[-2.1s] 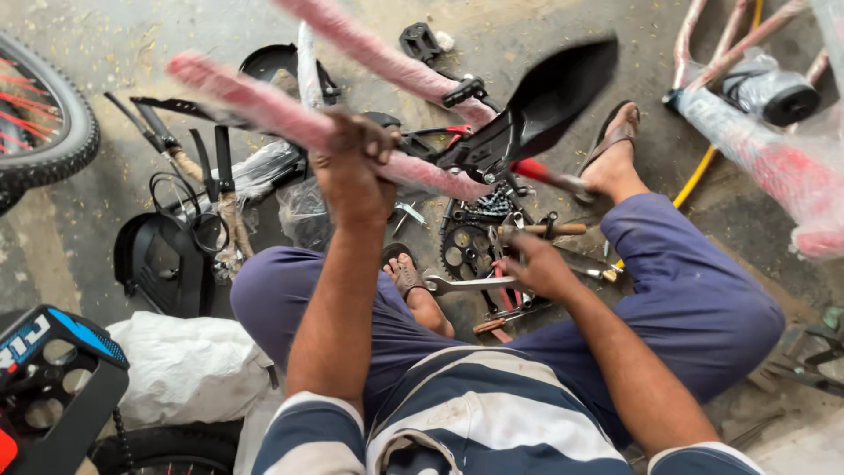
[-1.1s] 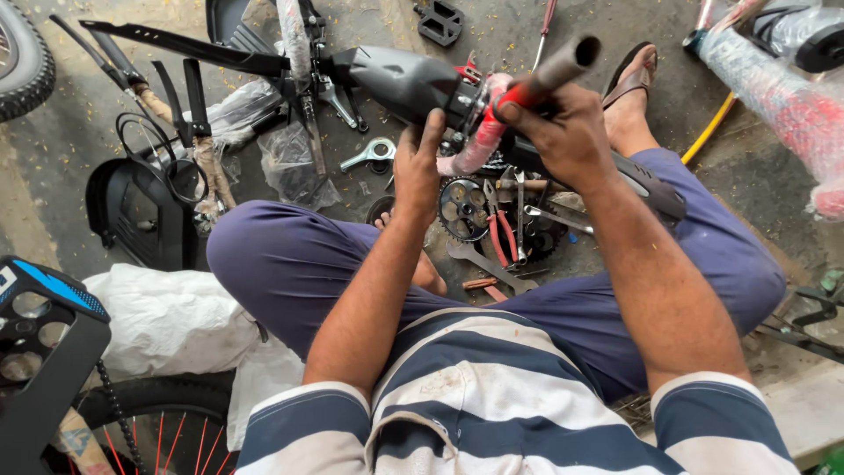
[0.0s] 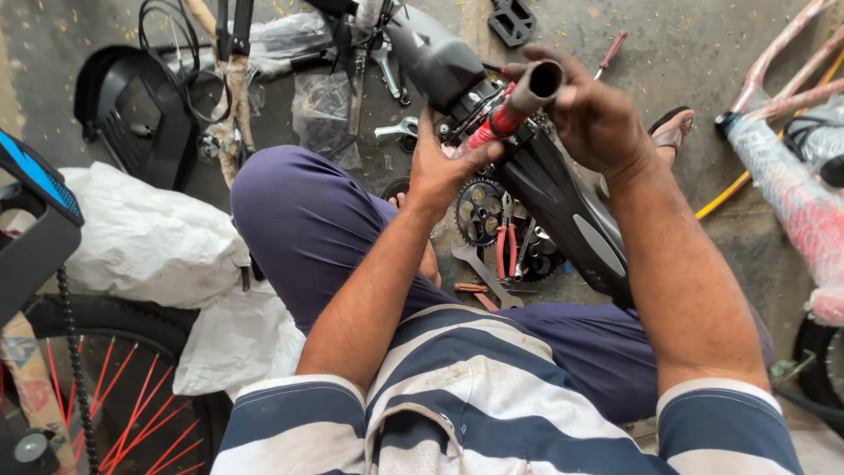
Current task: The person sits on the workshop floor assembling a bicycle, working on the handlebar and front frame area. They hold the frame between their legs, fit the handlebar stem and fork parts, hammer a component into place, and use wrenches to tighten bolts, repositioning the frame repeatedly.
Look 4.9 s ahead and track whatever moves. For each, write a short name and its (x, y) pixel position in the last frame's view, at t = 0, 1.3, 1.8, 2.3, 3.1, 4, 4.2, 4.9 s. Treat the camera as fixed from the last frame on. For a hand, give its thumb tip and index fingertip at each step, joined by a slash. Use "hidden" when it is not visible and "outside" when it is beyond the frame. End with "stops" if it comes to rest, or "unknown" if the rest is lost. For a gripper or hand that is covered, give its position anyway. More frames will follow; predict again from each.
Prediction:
pink-wrapped red bicycle fork with black mudguard: (485, 136) (531, 163) (531, 170) (516, 140) (388, 37) (500, 59) (494, 120) (502, 117)
left hand: (499, 149)/(443, 93) (525, 182)/(494, 137) (528, 175)/(494, 130) (504, 143)/(478, 113) (366, 17)/(385, 10) (423, 102)/(432, 42) (451, 121)/(446, 100) (487, 139)/(469, 121)
right hand: (553, 98)/(520, 61) (538, 128)/(541, 118) (545, 125)/(535, 123) (546, 136)/(566, 105) (437, 213)/(436, 166) (568, 131)/(572, 94) (606, 156)/(597, 125) (481, 252)/(487, 227)

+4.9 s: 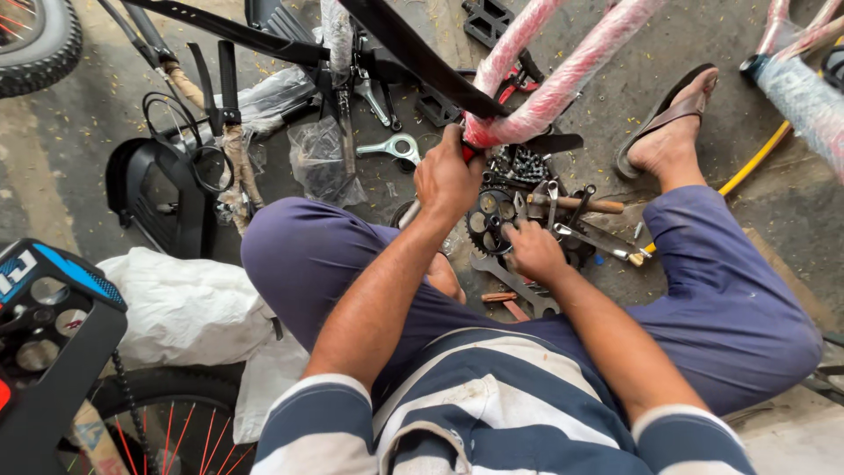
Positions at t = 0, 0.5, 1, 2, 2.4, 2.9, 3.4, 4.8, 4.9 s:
pink-wrapped red bicycle fork with black mudguard: (494, 125) (479, 122) (449, 110) (461, 129) (442, 111) (444, 103) (466, 129) (483, 150) (487, 152)
large flat open-ended wrench: (512, 284) (512, 284) (512, 284) (501, 272) (497, 268) (768, 140) (716, 152) (622, 219) (689, 185)
left hand: (483, 150)/(462, 136) (487, 149)/(469, 136) (457, 137)/(444, 122) (464, 150)/(441, 128) (455, 142)/(453, 149) (470, 137)/(464, 139) (494, 165)/(488, 155) (501, 187)/(495, 176) (502, 188)/(495, 178)
right hand: (505, 258)/(507, 232) (487, 268)/(492, 249) (508, 256)/(529, 227) (492, 289)/(498, 287) (498, 282)/(495, 272) (699, 205)/(726, 146) (696, 216)/(696, 137) (633, 259)/(622, 191) (663, 236)/(666, 175)

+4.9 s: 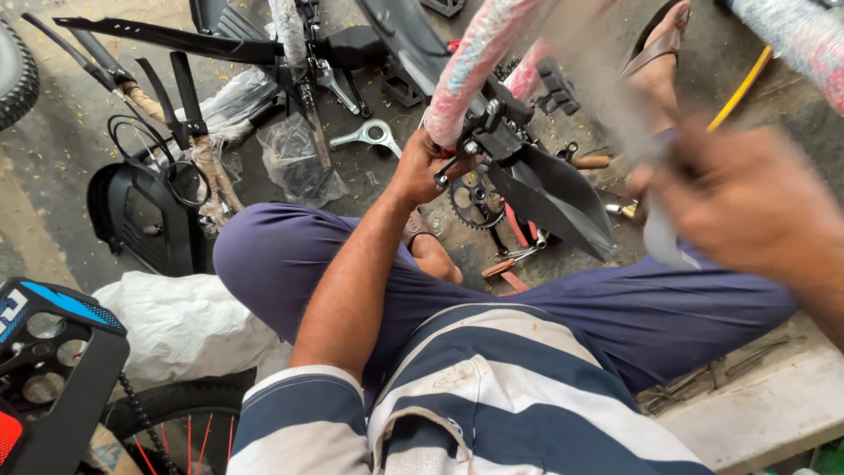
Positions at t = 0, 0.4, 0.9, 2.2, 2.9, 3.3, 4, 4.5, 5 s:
pink-wrapped red bicycle fork with black mudguard: (455, 125) (451, 127) (447, 126) (456, 114) (475, 91) (504, 120) (450, 94) (448, 118) (445, 141)
large flat open-ended wrench: (626, 125) (602, 130) (613, 123) (612, 121) hidden hidden (504, 179) stops
left hand: (476, 160)/(467, 151) (475, 163)/(468, 151) (472, 161)/(466, 143) (484, 152)/(477, 132) (516, 130)/(510, 141) (548, 100)/(568, 120) (449, 123)/(388, 37) unknown
right hand: (631, 184)/(628, 120) (617, 185)/(610, 106) (618, 190)/(617, 117) (628, 173)/(638, 92) (520, 210)/(537, 178) (576, 194)/(605, 156) unknown

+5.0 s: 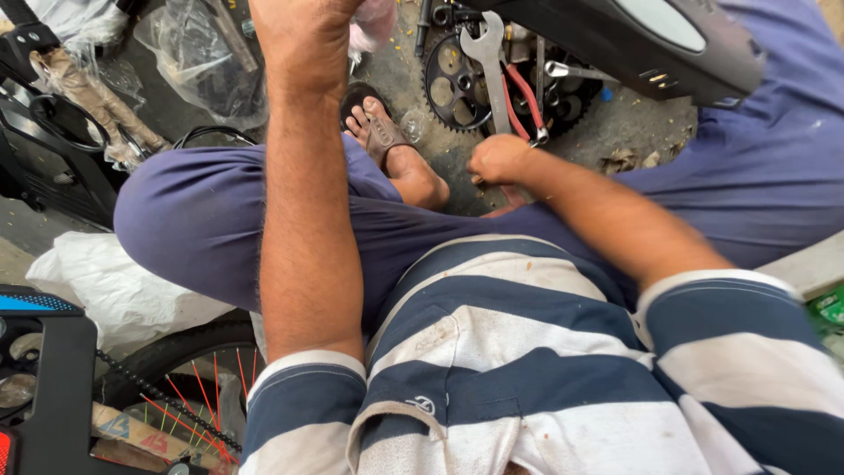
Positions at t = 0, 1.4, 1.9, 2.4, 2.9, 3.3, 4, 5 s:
pink-wrapped red bicycle fork with black mudguard: (396, 13) outside outside outside outside outside outside outside
small metal socket wrench: hidden hidden hidden hidden (460, 143) (490, 127) outside outside
right hand: (478, 180)/(482, 170) (476, 166)/(477, 151) (495, 163)/(483, 147) (479, 163)/(479, 156) (453, 153)/(459, 143) (466, 122)/(447, 108) outside outside

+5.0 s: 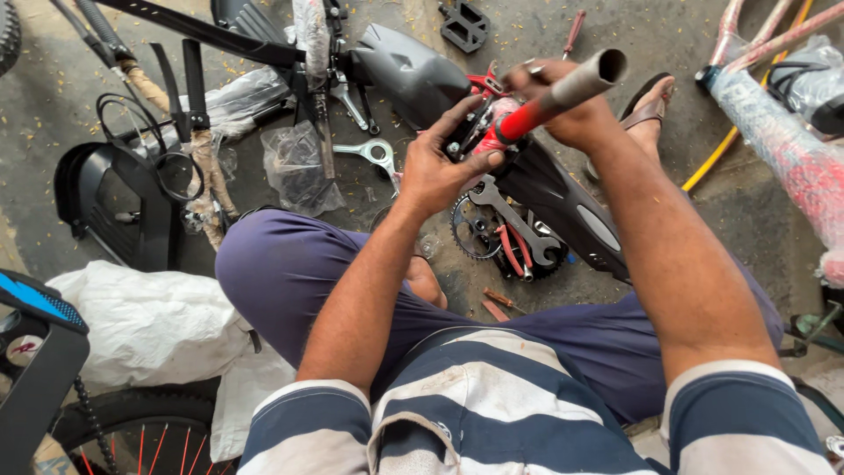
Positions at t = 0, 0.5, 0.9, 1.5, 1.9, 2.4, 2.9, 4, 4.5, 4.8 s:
pink-wrapped red bicycle fork with black mudguard: (494, 139) (471, 152) (462, 169) (478, 183) (468, 172) (438, 160) (454, 163) (458, 162) stops
small metal socket wrench: (525, 77) (477, 85) (481, 96) (490, 96) (481, 82) (453, 62) (539, 141) (549, 101) (489, 170) (521, 107)
left hand: (503, 161)/(478, 97) (486, 176)/(407, 138) (452, 219)/(436, 141) (456, 240)/(463, 135) (453, 229)/(457, 138) (437, 218)/(437, 161) (446, 216)/(446, 134) (445, 218)/(445, 138) (444, 219)/(445, 138) (447, 219)/(450, 144)
right hand: (512, 77)/(506, 84) (469, 90)/(468, 96) (470, 98)/(476, 107) (478, 99)/(474, 117) (470, 75)/(471, 96) (443, 59)/(462, 68) (500, 146)/(527, 121) (529, 104)/(535, 97) (490, 161)/(500, 149) (510, 94)/(510, 92)

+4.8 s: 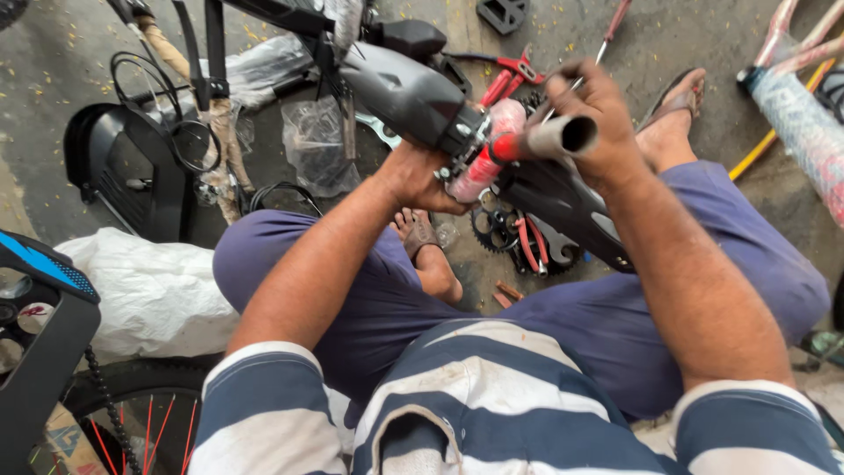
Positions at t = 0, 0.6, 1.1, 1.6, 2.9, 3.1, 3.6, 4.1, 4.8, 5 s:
small metal socket wrench: (564, 95) (572, 96) (576, 109) hidden (567, 103) (564, 157) (564, 158) (565, 161) (543, 167) (573, 101)
right hand: (554, 80)/(554, 78) (561, 88)/(562, 82) (552, 117)/(557, 107) (554, 146)/(560, 131) (561, 88)/(557, 84) (563, 134)/(565, 117) (570, 131)/(572, 114) (570, 133)/(571, 116) (553, 131)/(560, 120) (560, 87)/(565, 83)

